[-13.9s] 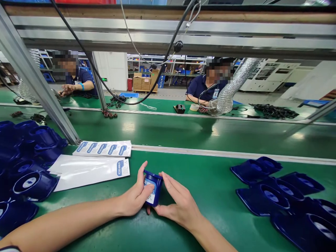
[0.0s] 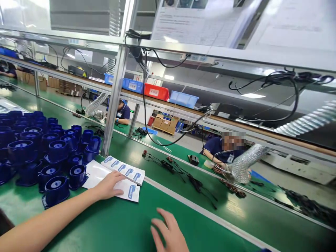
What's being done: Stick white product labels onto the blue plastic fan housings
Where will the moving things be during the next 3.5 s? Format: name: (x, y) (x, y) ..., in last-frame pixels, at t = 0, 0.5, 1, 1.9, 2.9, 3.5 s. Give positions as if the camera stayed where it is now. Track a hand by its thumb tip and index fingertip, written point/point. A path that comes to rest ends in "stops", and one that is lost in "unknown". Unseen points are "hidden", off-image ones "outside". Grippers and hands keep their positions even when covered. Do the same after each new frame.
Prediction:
blue plastic fan housing: hidden hidden outside (187, 216) (165, 215) (165, 218)
white and blue product label: (133, 193) (132, 198) (202, 195) (214, 202) hidden (186, 205)
left hand: (121, 191)/(127, 180) (122, 196)/(126, 191) (120, 186)/(128, 182) outside/(168, 212) (158, 202)/(163, 199) (160, 204)/(162, 208)
right hand: (151, 230)/(148, 226) (138, 194)/(133, 196) (196, 221)/(208, 201) (193, 217)/(214, 212) unknown

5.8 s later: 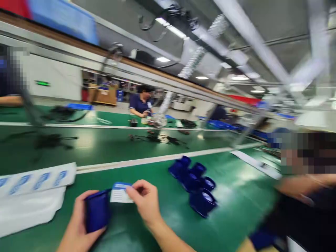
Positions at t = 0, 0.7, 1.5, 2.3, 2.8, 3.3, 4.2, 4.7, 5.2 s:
white and blue product label: (122, 193) (112, 211) (111, 214) (112, 214) (112, 215) (112, 214) (107, 214) (110, 217) (111, 217)
right hand: (125, 189)/(129, 194) (116, 202)/(122, 209) (115, 204)/(121, 211) (115, 204)/(121, 211) (115, 205)/(122, 212) (115, 205)/(122, 212) (113, 208)/(117, 213) (109, 206)/(114, 189) (98, 228)/(107, 196)

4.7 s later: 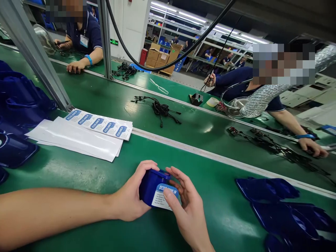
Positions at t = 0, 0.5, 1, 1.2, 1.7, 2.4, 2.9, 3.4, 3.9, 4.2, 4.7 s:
blue plastic fan housing: (155, 188) (156, 188) (156, 193) (156, 193) (155, 188) (156, 193) (154, 191) (156, 196) (162, 166) (159, 170) (156, 171)
white and blue product label: (164, 197) (164, 197) (165, 204) (163, 204) (162, 197) (164, 201) (160, 198) (163, 208) (170, 166) (162, 170) (160, 172)
left hand: (155, 204)/(159, 172) (152, 204)/(159, 173) (155, 206)/(164, 180) (154, 210)/(163, 179) (158, 207)/(160, 173) (157, 205)/(162, 179) (155, 208)/(158, 177) (157, 204)/(162, 185) (156, 189)/(149, 160) (152, 184)/(156, 155) (151, 178)/(154, 156)
right hand: (166, 187)/(170, 169) (152, 199)/(161, 172) (160, 190)/(168, 186) (164, 187)/(167, 186) (160, 184)/(161, 173) (159, 193)/(165, 180) (147, 210)/(162, 178) (158, 198)/(169, 188) (160, 181)/(175, 160) (161, 186)/(169, 160) (156, 189)/(163, 168)

